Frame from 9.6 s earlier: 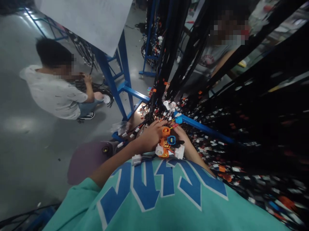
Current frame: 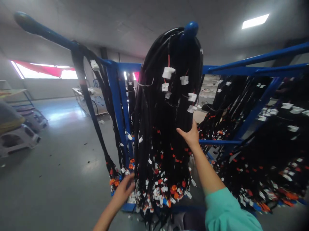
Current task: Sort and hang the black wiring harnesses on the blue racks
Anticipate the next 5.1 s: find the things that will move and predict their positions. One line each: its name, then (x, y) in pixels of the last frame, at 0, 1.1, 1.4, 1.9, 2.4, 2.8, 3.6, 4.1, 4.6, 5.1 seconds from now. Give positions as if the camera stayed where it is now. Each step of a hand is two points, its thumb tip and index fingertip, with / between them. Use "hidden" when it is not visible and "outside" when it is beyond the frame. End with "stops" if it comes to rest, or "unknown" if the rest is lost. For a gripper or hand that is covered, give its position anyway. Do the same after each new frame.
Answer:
tied bundle of black wiring harnesses: (164, 116) (163, 115) (156, 115) (232, 116) outside (262, 105) (217, 107) (216, 111) (219, 117) (219, 117)
right hand: (177, 128)/(190, 118) (174, 127)/(182, 119) (175, 130)/(184, 124) unknown

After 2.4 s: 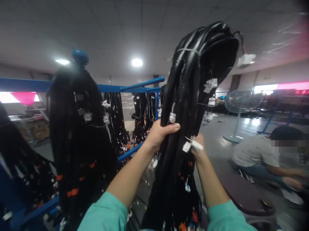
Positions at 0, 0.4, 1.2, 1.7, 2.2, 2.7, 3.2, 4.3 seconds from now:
tied bundle of black wiring harnesses: (186, 122) (156, 112) (138, 119) (138, 123) (141, 126) (141, 126) (140, 126) (138, 129)
left hand: (180, 126)/(176, 123) (149, 98)/(149, 100) (133, 135)/(131, 136) (134, 145)/(134, 140) (138, 156)/(138, 155) (140, 156)/(139, 155) (139, 160)/(142, 157) (125, 162)/(128, 165)
right hand: (183, 131)/(187, 128) (166, 112)/(168, 109) (141, 138)/(142, 137) (137, 151)/(140, 144) (150, 149)/(150, 147) (151, 149)/(150, 146) (151, 150)/(150, 146) (149, 150)/(146, 147)

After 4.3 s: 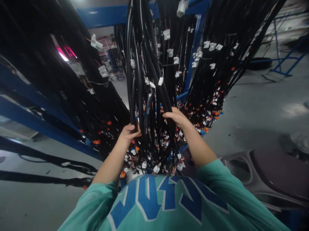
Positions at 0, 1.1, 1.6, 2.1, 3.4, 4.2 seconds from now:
tied bundle of black wiring harnesses: (150, 87) (160, 96) (172, 90) (155, 93) (160, 88) (155, 94)
thick bundle of black wiring harnesses: (72, 83) (72, 83) (72, 83) (72, 83) (72, 83) (100, 117)
left hand: (133, 126)/(139, 128) (170, 132)/(166, 132) (184, 130)/(182, 126) (152, 133)/(152, 129) (138, 128)/(132, 119) (109, 106)/(104, 101)

